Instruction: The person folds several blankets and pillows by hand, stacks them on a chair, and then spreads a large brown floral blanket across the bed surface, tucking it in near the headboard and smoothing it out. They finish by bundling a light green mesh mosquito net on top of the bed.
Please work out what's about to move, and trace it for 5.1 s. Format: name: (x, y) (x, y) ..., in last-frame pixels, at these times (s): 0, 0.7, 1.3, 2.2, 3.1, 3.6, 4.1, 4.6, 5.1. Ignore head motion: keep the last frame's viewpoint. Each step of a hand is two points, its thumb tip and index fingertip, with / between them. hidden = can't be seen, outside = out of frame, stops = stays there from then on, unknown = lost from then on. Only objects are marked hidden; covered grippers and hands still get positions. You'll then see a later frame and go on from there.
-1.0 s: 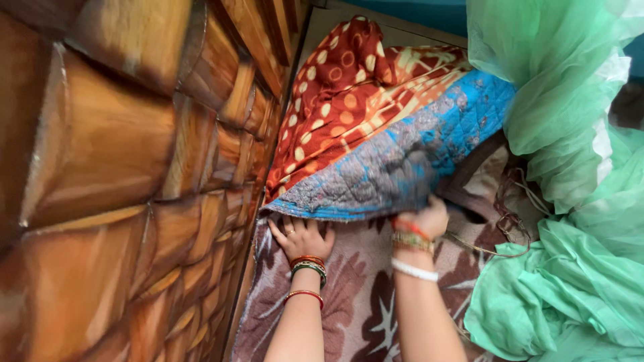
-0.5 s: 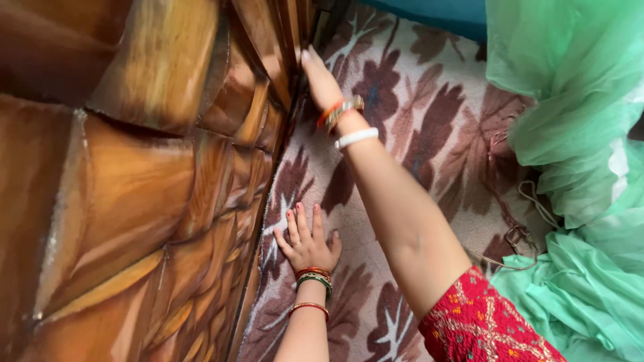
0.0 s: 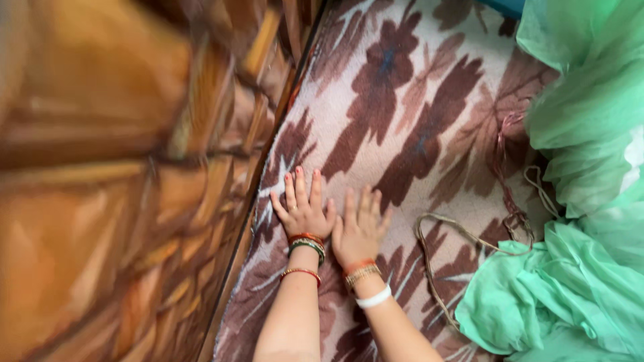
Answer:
brown floral blanket: (397, 226) outside outside outside outside stops
light green mesh mosquito net: (589, 211) (589, 211) (589, 211) (589, 211) (413, 267) outside outside outside hidden
left hand: (330, 199)/(316, 170) (303, 250)/(288, 230) (231, 292)/(229, 293) (337, 257)/(309, 224) (326, 257)/(305, 225) outside outside outside unknown
right hand: (338, 220)/(351, 191) (340, 256)/(352, 227) (346, 256)/(357, 227) (346, 258)/(353, 231) outside outside outside outside unknown

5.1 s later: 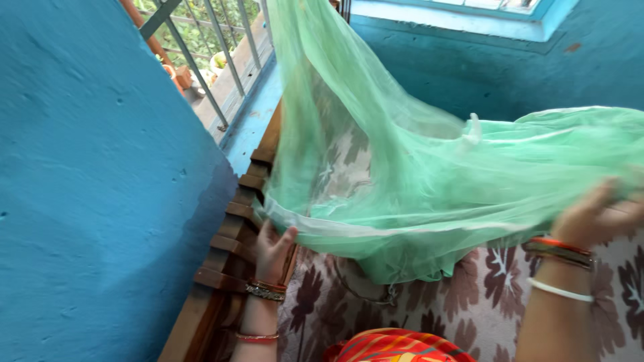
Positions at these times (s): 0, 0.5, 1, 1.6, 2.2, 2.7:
light green mesh mosquito net: (402, 181) (394, 190) (394, 182) (402, 185) (427, 180) (413, 188)
left hand: (295, 226)/(290, 209) (381, 268)/(384, 244) (393, 242)/(381, 245) (455, 258)/(439, 251) (421, 287)/(409, 293) (471, 249)/(462, 243)
right hand: (611, 180)/(627, 169) (380, 248)/(373, 220) (479, 172)/(478, 166) (503, 209)/(503, 208) (619, 138)/(612, 133) (474, 242)/(467, 233)

